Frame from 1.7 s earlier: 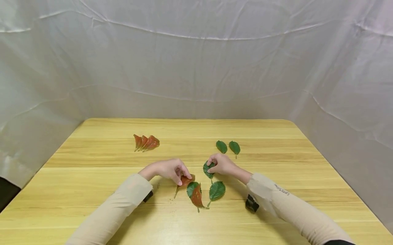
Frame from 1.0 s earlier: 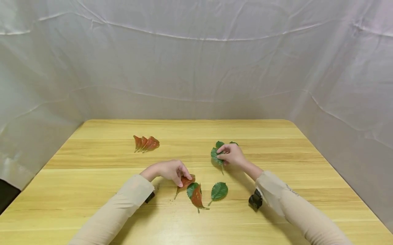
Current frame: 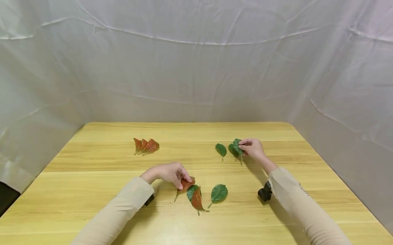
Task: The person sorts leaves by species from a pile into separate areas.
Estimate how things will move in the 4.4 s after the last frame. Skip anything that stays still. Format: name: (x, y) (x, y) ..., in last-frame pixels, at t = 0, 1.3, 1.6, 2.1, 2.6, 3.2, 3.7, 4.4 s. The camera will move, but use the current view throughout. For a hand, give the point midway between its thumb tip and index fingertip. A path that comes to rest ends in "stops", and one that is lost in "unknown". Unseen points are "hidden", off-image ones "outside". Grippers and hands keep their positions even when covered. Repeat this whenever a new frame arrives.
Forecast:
right hand: (240, 145) (247, 148) (247, 148) (247, 145) (240, 148) (225, 159) (215, 170) (202, 184)

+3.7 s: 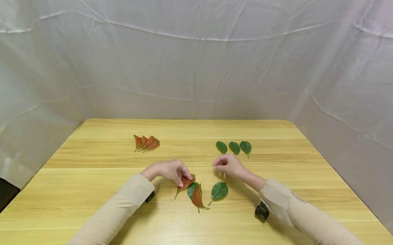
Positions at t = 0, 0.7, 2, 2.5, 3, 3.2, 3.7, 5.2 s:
left hand: (189, 183) (188, 183) (188, 181) (194, 172) (204, 187) (204, 190) (201, 193) (192, 185)
right hand: (216, 168) (203, 182) (201, 190) stops

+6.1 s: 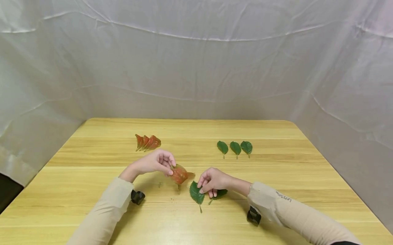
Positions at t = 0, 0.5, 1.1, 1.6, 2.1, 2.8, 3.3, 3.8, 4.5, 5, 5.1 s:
curled red leaf: (189, 176) (180, 176) (169, 173) (165, 170) stops
pointed red leaf: (179, 174) (167, 169) (154, 165) (152, 161) (152, 157) (136, 157) stops
left hand: (175, 171) (164, 165) (152, 161) (149, 160) (148, 157) (136, 153) (131, 152) (132, 152) (132, 146) (151, 151) (154, 153)

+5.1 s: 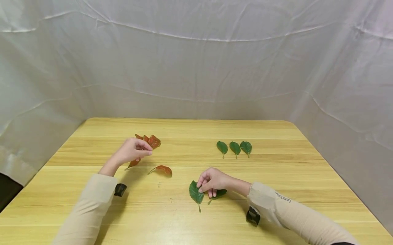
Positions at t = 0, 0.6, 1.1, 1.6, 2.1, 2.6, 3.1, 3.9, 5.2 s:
broad green leaf: (196, 192) (196, 192) (197, 192) (198, 189) (208, 175) (222, 164) (228, 167) stops
left hand: (153, 152) (164, 163) (167, 171) (166, 174) stops

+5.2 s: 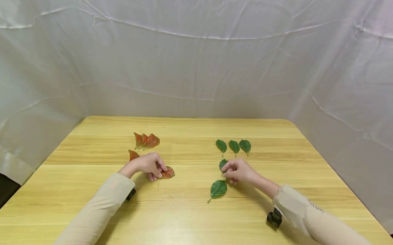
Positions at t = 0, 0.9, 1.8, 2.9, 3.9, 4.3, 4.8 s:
curled red leaf: (166, 173) (167, 173) (166, 174) (153, 162) (143, 159) stops
left hand: (165, 174) (165, 174) (166, 174) (155, 160) (145, 158) stops
right hand: (224, 174) (219, 190) (220, 192) (219, 193) stops

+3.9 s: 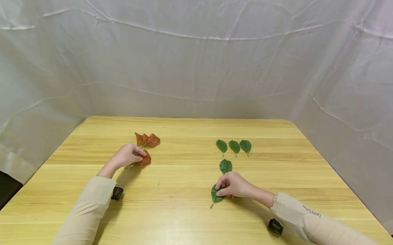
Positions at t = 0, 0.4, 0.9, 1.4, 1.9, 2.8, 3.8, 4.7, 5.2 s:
serrated green leaf: (218, 193) (218, 194) (219, 195) (219, 195) (221, 202) (223, 194) (238, 170) stops
right hand: (218, 193) (218, 194) (218, 194) (218, 195) (221, 201) (225, 189) (241, 163) stops

